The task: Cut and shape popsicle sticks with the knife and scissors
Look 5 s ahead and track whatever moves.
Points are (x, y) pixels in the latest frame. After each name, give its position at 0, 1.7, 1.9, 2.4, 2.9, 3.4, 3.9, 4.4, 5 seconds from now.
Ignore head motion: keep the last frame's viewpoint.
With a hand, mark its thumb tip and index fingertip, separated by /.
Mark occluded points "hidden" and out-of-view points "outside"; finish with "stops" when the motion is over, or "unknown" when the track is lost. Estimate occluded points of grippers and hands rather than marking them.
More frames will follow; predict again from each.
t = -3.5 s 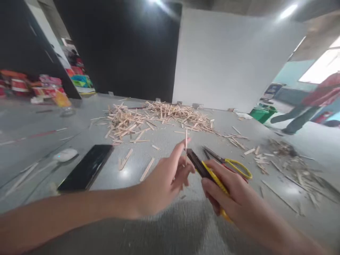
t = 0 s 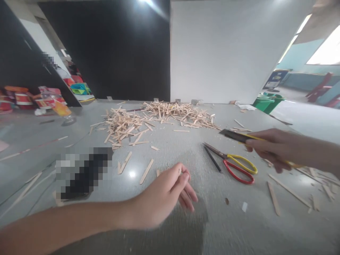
yellow utility knife: (254, 144) (270, 147) (244, 173) (236, 196) (236, 202) (236, 202) (235, 200) (235, 203) (237, 206)
left hand: (191, 170)/(191, 188) (197, 220)/(196, 198) (198, 222)/(197, 198) (200, 227)/(199, 199) (199, 227)/(199, 200) (199, 226)/(199, 199) (199, 228)/(199, 199) (200, 233)/(203, 199) (202, 238)/(205, 204)
right hand: (248, 138)/(258, 156) (230, 140)/(220, 137) (206, 167)/(203, 170) (198, 185)/(197, 188) (197, 189)/(196, 192) (198, 189)/(195, 193) (197, 190)/(195, 192) (198, 189)/(195, 194) (199, 191)/(197, 196)

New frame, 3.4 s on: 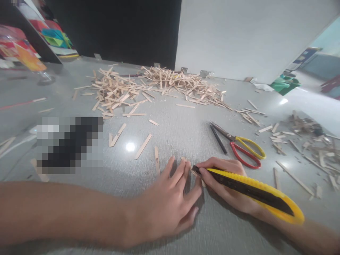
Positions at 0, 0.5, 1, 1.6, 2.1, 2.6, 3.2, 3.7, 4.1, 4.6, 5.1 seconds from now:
yellow utility knife: (249, 189) (248, 188) (249, 191) (250, 194) (251, 194) (252, 197) (256, 200) (260, 200) (249, 192) (249, 191) (249, 196)
left hand: (199, 208)/(200, 180) (198, 209)/(199, 180) (199, 214)/(205, 180) (200, 219)/(206, 186) (203, 224)/(208, 183) (204, 220)/(206, 183) (200, 214)/(206, 184) (197, 216)/(209, 179) (198, 217)/(206, 179) (197, 218)/(205, 180) (206, 252)/(208, 180)
right hand: (201, 171)/(198, 174) (200, 171)/(197, 174) (202, 171)/(197, 175) (202, 172)/(199, 177) (202, 171)/(199, 177) (203, 172)/(200, 177) (205, 174)/(204, 181) (207, 171)/(205, 179) (203, 171)/(199, 175) (202, 171)/(199, 174) (202, 173)/(200, 177)

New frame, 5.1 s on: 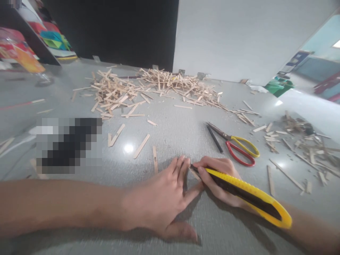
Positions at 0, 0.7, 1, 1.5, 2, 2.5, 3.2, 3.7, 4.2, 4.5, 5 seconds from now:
yellow utility knife: (242, 191) (243, 194) (245, 194) (256, 171) (235, 161) (220, 170) (217, 183) (216, 179) (214, 178) (216, 181) (218, 178)
wooden popsicle stick: (194, 174) (194, 175) (194, 174) (192, 166) (187, 167) (185, 165) (185, 167) (184, 165) (185, 166) (185, 166) (187, 162)
left hand: (202, 244)/(204, 177) (199, 242)/(204, 179) (197, 231)/(204, 179) (180, 160)/(185, 155) (180, 161)/(175, 171) (175, 161)/(176, 172) (186, 169)/(186, 161) (184, 171)/(184, 162) unknown
right hand: (198, 170)/(196, 174) (198, 173)/(203, 180) (198, 173)/(203, 180) (200, 170)/(196, 164) (227, 163)/(215, 154) (212, 170)/(218, 174) (213, 179)/(213, 181) (216, 175)/(213, 181) (220, 173)/(215, 184) (214, 180)/(214, 179) (221, 177)/(212, 169)

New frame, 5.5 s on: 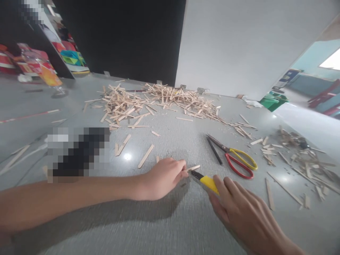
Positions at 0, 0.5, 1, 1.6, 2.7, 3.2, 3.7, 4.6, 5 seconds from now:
yellow utility knife: (217, 189) (229, 187) (220, 191) (227, 190) (304, 194) (206, 169) stops
red and yellow scissors: (230, 153) (230, 153) (230, 153) (230, 153) (230, 153) (230, 153) (235, 156) (256, 168) (252, 168)
wooden popsicle stick: (189, 169) (195, 167) (195, 164) (193, 166) (192, 195) (198, 176) (208, 158) (211, 178) (215, 182)
left hand: (187, 171)/(179, 179) (190, 170)/(190, 185) (187, 170)/(185, 183) (193, 187)/(193, 177) (211, 203)/(201, 190) (211, 184)/(206, 189) (222, 179)/(208, 170) (212, 181)/(209, 181) (208, 182)/(209, 187)
right hand: (219, 192)/(214, 180) (231, 199)/(228, 192) (219, 196)/(223, 187) (219, 188)/(223, 183) (280, 189)/(270, 180) (224, 173)/(218, 165) unknown

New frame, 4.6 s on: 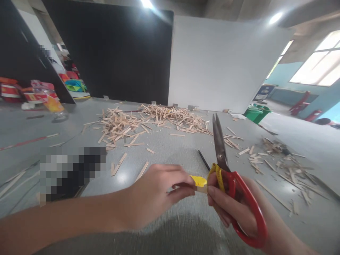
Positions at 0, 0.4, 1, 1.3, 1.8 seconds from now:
red and yellow scissors: (224, 176) (221, 176) (215, 177) (216, 176) (216, 172)
wooden popsicle stick: (197, 188) (200, 192) (196, 197) (196, 197) (194, 191)
left hand: (196, 191)/(195, 191) (194, 192)/(196, 197) (187, 195)/(187, 202) (187, 194)/(188, 200) (187, 182)/(184, 193)
right hand: (204, 185)/(208, 196) (200, 188)/(208, 200) (195, 193)/(205, 206) (198, 189)/(205, 206) (200, 184)/(206, 203)

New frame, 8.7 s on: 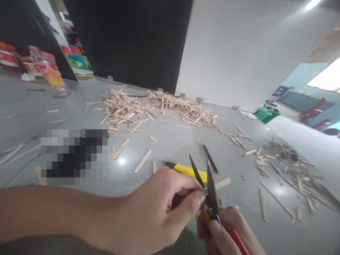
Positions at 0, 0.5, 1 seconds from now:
wooden popsicle stick: (209, 190) (209, 189) (205, 158)
left hand: (206, 199)/(196, 223) (206, 198)/(195, 224) (203, 165)/(199, 187)

